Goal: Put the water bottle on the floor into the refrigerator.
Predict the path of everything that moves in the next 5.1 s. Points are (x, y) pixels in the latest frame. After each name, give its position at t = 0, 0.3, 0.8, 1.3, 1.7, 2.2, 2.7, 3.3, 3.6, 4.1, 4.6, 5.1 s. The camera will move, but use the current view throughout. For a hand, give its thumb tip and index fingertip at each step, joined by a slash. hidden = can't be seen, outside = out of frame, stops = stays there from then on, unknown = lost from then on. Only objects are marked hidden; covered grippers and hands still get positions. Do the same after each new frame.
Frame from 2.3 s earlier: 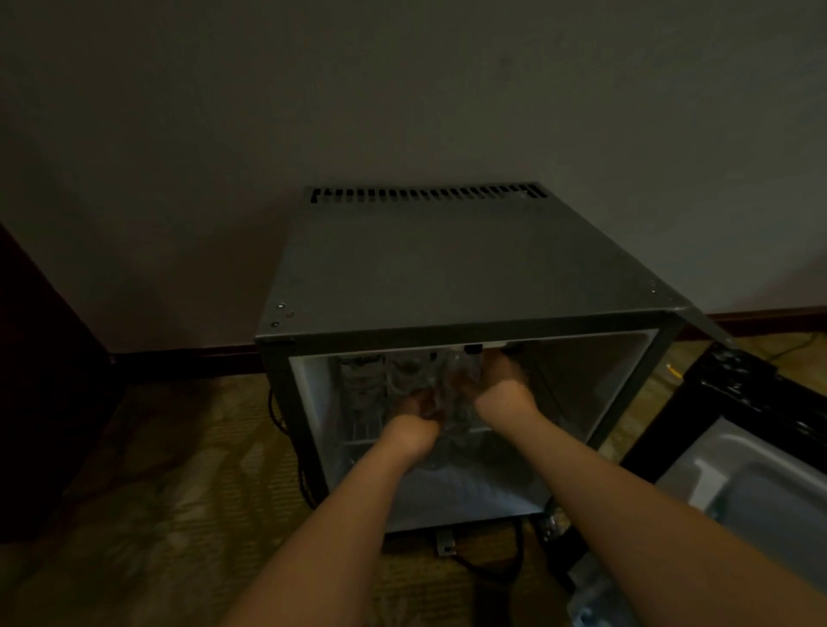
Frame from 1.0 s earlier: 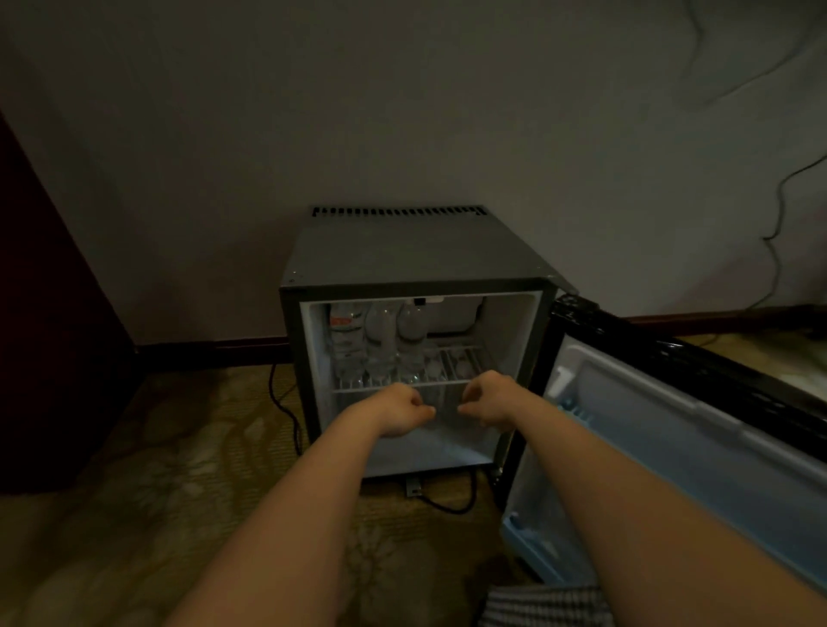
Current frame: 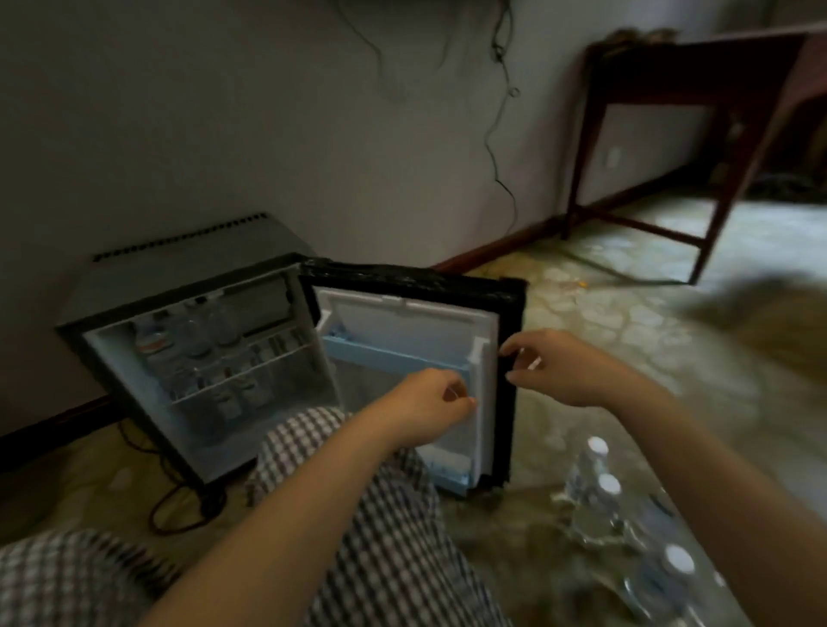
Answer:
clear water bottle with white cap: (659, 584) (659, 584) (664, 586) (661, 558) (606, 426) (382, 296) (213, 296) (224, 326) (239, 326) (251, 320) (259, 323) (254, 331)
left hand: (477, 398)/(469, 398) (570, 476)/(564, 480) (619, 560)/(606, 554) (639, 586)/(610, 536) (619, 479)/(589, 429) (413, 339)/(393, 305) (249, 323)/(228, 305) (246, 347)/(234, 332) (258, 349)/(246, 335) (254, 340)/(253, 335) (258, 346)/(262, 344) (259, 346)/(256, 342)
right hand: (504, 374)/(497, 353) (648, 502)/(638, 479) (664, 578)/(669, 546) (647, 529)/(672, 532) (601, 383)/(611, 382) (391, 280)/(400, 242) (193, 280)/(216, 250) (214, 316)/(221, 306) (231, 323)/(236, 312) (243, 323)/(257, 308) (251, 318)/(267, 312) (252, 329)/(267, 317)

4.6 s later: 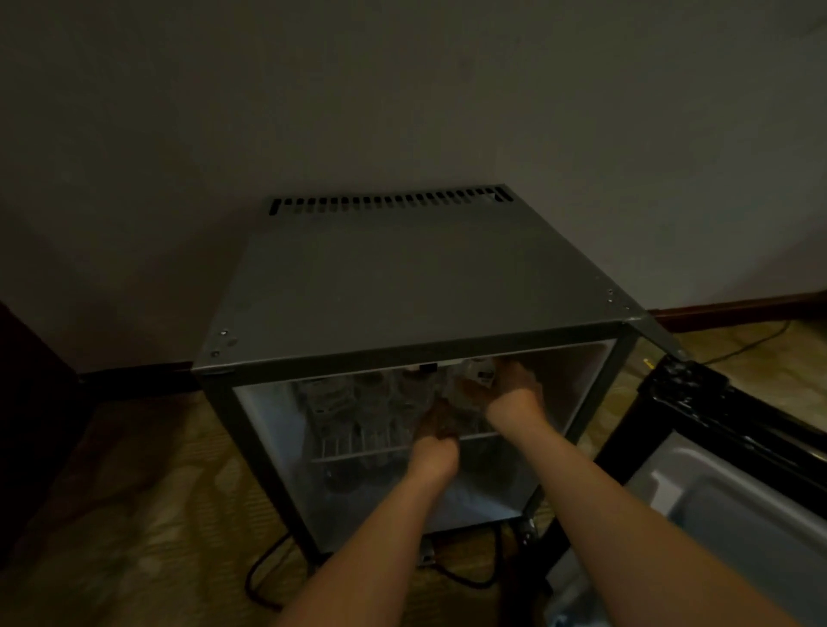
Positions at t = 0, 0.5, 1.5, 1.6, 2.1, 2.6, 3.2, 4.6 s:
clear water bottle with white cap: (470, 390) (453, 396) (462, 376) stops
left hand: (452, 421)/(452, 408) (452, 419)/(441, 397) (537, 619)/outside outside unknown
right hand: (459, 377)/(478, 363) (448, 384)/(467, 362) (587, 576)/(573, 551) (650, 626)/(631, 604) unknown

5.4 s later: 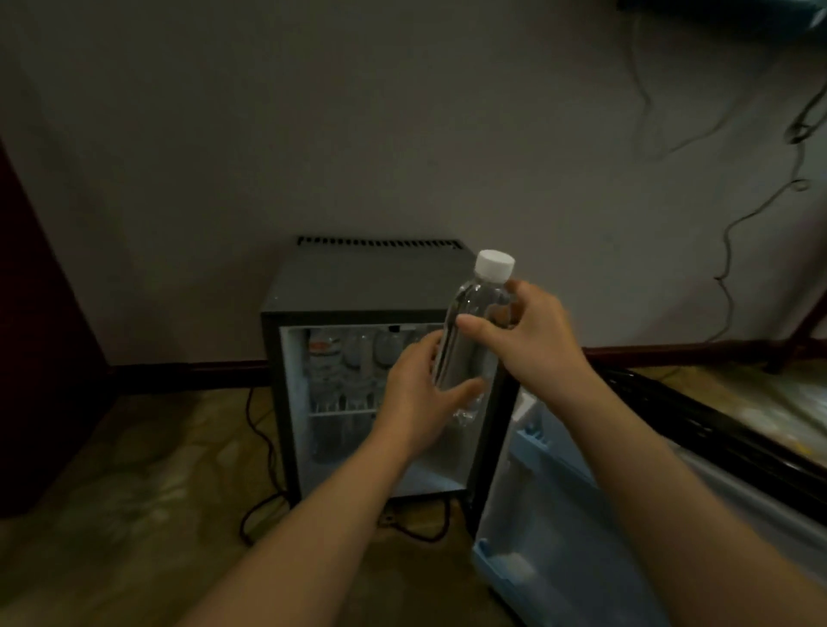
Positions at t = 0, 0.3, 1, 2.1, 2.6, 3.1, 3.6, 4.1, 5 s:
clear water bottle with white cap: (473, 336) (423, 359) (430, 360) (455, 357) (445, 352) stops
left hand: (488, 380)/(467, 336) (425, 384)/(421, 355) (437, 385)/(437, 370) (436, 402)/(440, 407) (424, 429)/(417, 445) (564, 479)/(548, 473) outside outside outside
right hand: (450, 315)/(472, 280) (404, 348)/(427, 316) (422, 360)/(436, 340) (452, 368)/(461, 350) (453, 390)/(454, 381) (597, 424)/(582, 403) outside outside outside

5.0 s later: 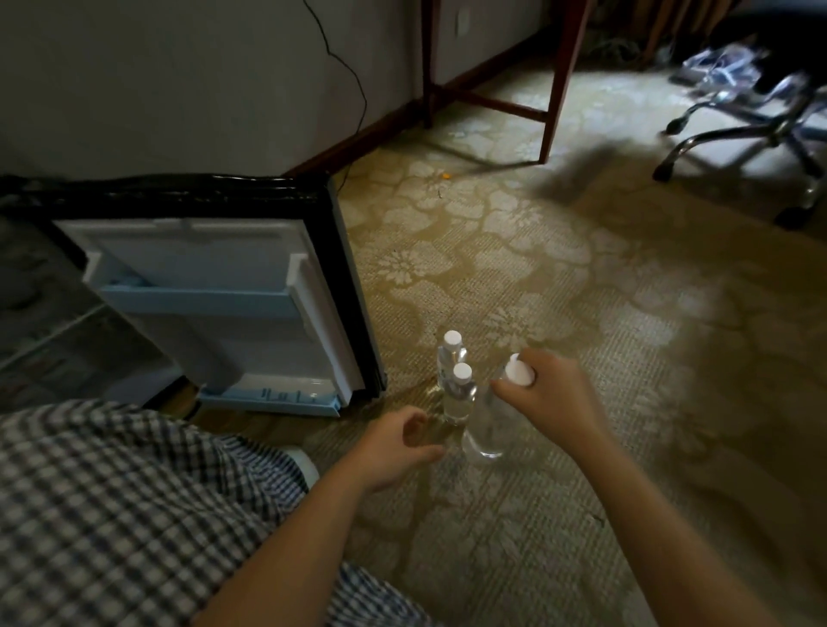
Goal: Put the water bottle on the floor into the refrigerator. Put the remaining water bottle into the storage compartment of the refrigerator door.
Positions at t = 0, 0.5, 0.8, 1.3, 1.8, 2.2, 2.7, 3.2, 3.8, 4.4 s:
clear water bottle with white cap: (496, 414) (322, 318) (154, 283) (80, 305) (157, 355) (191, 360) (204, 362) (202, 368) (192, 356) (192, 356)
left hand: (448, 448)/(434, 415) (377, 364)/(334, 310) (209, 330)/(174, 265) (129, 332)/(102, 304) (180, 379)/(164, 369) (179, 373)/(178, 365) (182, 375)/(185, 360) (190, 381)/(187, 367) (136, 334)/(153, 346) (279, 291)/(293, 292)
right hand: (494, 379)/(517, 386) (253, 280)/(306, 276) (42, 254)/(101, 227) outside/(34, 268) (109, 346)/(136, 330) (154, 347)/(173, 336) (176, 349)/(192, 339) (180, 353)/(196, 346) (160, 345)/(165, 347) (343, 285)/(339, 282)

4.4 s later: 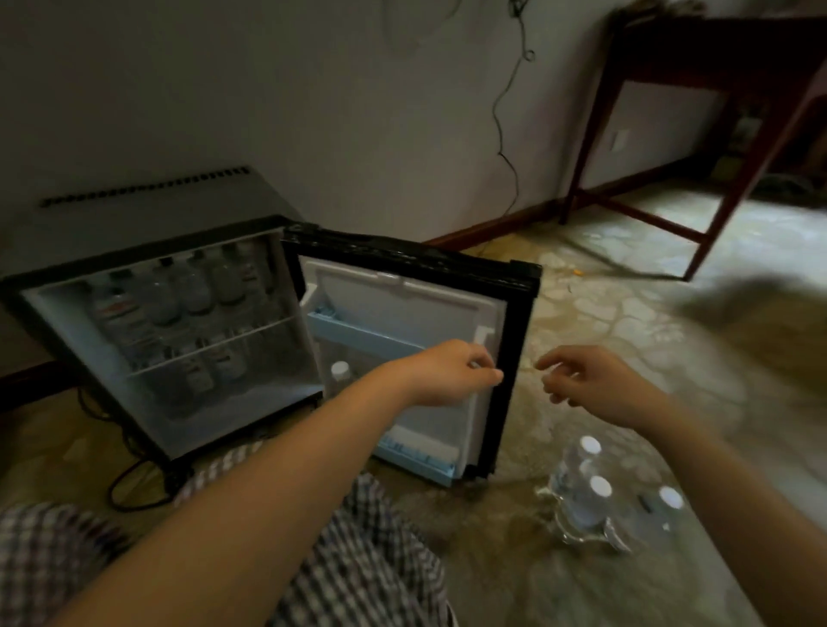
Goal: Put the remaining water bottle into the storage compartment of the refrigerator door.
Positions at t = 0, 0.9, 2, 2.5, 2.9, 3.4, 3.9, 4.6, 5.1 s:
clear water bottle with white cap: (585, 509) (591, 508) (484, 311) (337, 275) (352, 348) (370, 392) (376, 404) (385, 404) (385, 404)
left hand: (503, 370)/(499, 370) (603, 488)/(591, 480) (516, 334)/(499, 299) (363, 289)/(355, 261) (375, 357)/(368, 328) (369, 392)/(359, 376) (353, 407)/(362, 381) (367, 403)/(372, 394) (478, 358)/(477, 360)
right hand: (543, 376)/(535, 371) (599, 504)/(594, 486) (477, 249)/(493, 247) (307, 223)/(337, 218) (335, 308)/(358, 298) (356, 365)/(366, 343) (370, 383)/(376, 368) (394, 399)/(397, 389) (500, 346)/(503, 342)

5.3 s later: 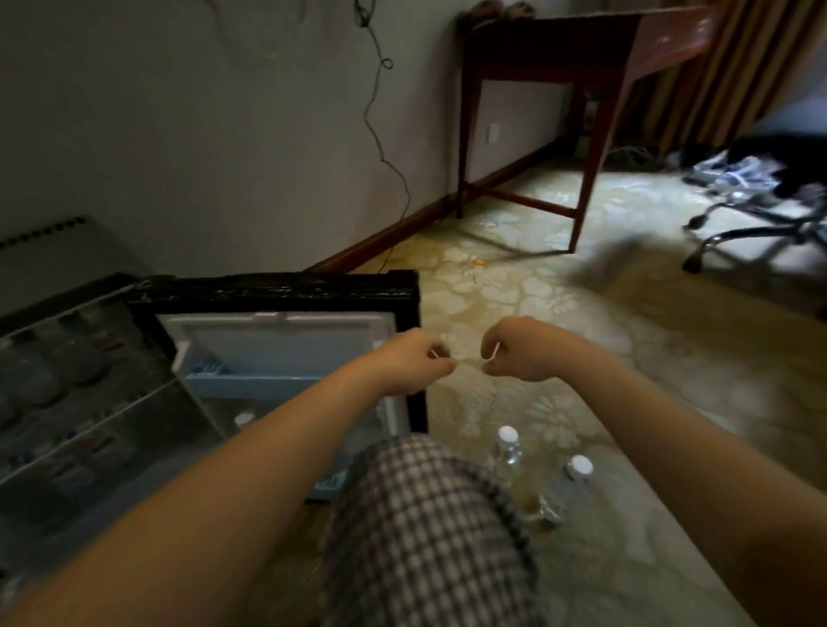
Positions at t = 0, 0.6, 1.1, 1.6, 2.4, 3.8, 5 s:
clear water bottle with white cap: (565, 489) (565, 489) (573, 498) (595, 478) (339, 382) (321, 451) (324, 427)
left hand: (459, 359)/(453, 361) (578, 475)/(562, 476) (572, 520)/(545, 491) (604, 505)/(581, 456) (359, 395)/(350, 353) (311, 456)/(321, 447) (486, 414)/(473, 415)
right hand: (478, 365)/(480, 357) (606, 484)/(604, 455) (577, 490)/(588, 476) (585, 447)/(609, 448) (311, 343)/(339, 334) (318, 439)/(328, 429) (503, 417)/(497, 402)

